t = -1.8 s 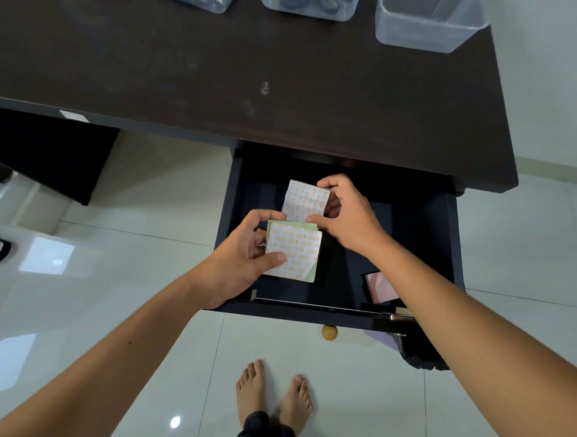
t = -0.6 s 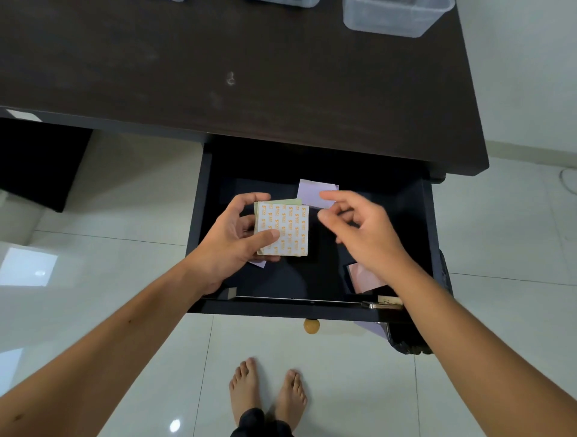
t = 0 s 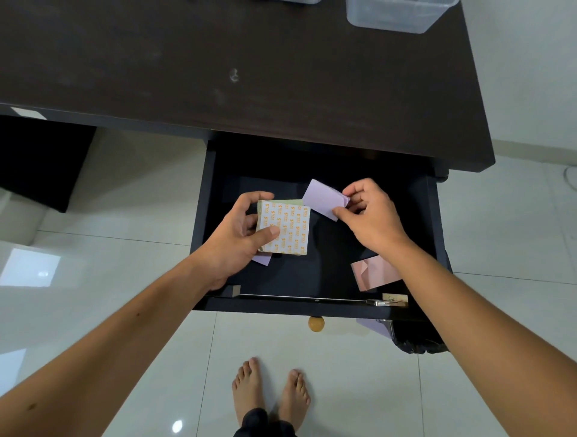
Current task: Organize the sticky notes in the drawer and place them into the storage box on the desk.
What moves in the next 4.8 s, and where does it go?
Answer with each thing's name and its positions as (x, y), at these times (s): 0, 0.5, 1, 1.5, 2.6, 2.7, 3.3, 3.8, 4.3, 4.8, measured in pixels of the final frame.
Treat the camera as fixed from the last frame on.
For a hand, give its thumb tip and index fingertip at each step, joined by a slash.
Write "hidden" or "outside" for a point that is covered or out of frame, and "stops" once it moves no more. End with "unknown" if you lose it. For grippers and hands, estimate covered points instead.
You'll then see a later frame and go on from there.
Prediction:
stack of green and patterned sticky note pads: (283, 226) (289, 230) (291, 222) (215, 212) (273, 206) (289, 210) (325, 219) (318, 220) (310, 219) (306, 216)
purple sticky note pad: (325, 199) (312, 212) (289, 207) (208, 198) (269, 194) (286, 198) hidden hidden hidden hidden
purple sticky note pad: (262, 258) (262, 258) (262, 258) (262, 258) (370, 202) (367, 193) (330, 205) (322, 206) (314, 208) (307, 204)
pink sticky note pad: (374, 272) (374, 272) (374, 272) (374, 272) (374, 272) (374, 272) (374, 272) (374, 272) (377, 280) (361, 249)
left hand: (274, 234)/(272, 200) (283, 236)/(279, 199) (285, 238)/(277, 187) (206, 231)/(196, 181) (268, 222)/(258, 174) (284, 228)/(275, 180) (318, 235)/(313, 189) (309, 233)/(304, 188) (305, 235)/(299, 191) (301, 230)/(295, 188)
right hand: (336, 211)/(344, 194) (333, 218)/(329, 199) (314, 202)/(306, 186) (264, 244)/(267, 220) (387, 197)/(378, 183) (387, 189)/(374, 172) (341, 197)/(343, 180) (360, 205)/(355, 197) (371, 280)/(360, 263) (363, 246)/(352, 226)

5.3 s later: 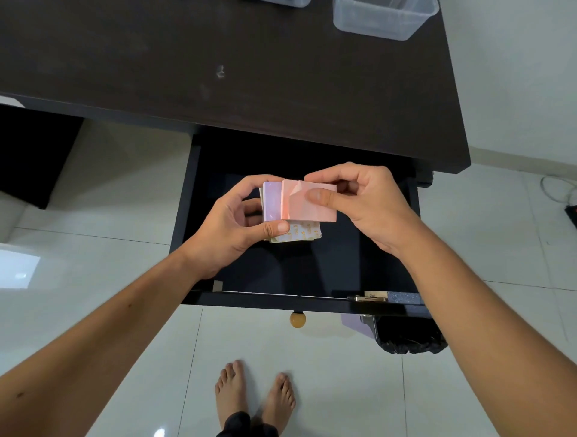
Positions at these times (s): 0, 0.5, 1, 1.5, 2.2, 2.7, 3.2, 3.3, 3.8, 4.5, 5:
stack of green and patterned sticky note pads: (290, 216) (294, 208) (300, 182) (256, 112) outside outside (371, 1) (371, 1) (367, 16) (368, 8) (369, 5)
pink sticky note pad: (309, 201) (300, 198) (308, 172) (255, 80) outside outside outside outside outside outside outside
left hand: (285, 229)/(282, 186) (286, 206)/(285, 181) (293, 165)/(278, 136) (230, 77)/(229, 57) outside outside outside outside outside outside outside
right hand: (312, 195)/(309, 180) (304, 193)/(308, 164) (326, 164)/(317, 148) (275, 75)/(275, 65) outside outside outside outside outside outside outside

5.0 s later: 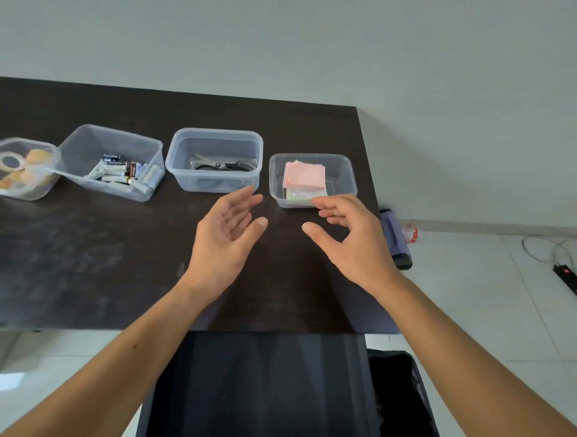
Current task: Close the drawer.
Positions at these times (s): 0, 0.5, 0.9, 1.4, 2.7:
black desk drawer with a round knob: (260, 386) (260, 386) (271, 350) (273, 337) (271, 304)
left hand: (263, 225)/(253, 194) outside/(208, 406) outside outside (227, 333)/(196, 309)
right hand: (306, 224)/(314, 199) outside/(291, 406) outside outside (274, 336)/(306, 307)

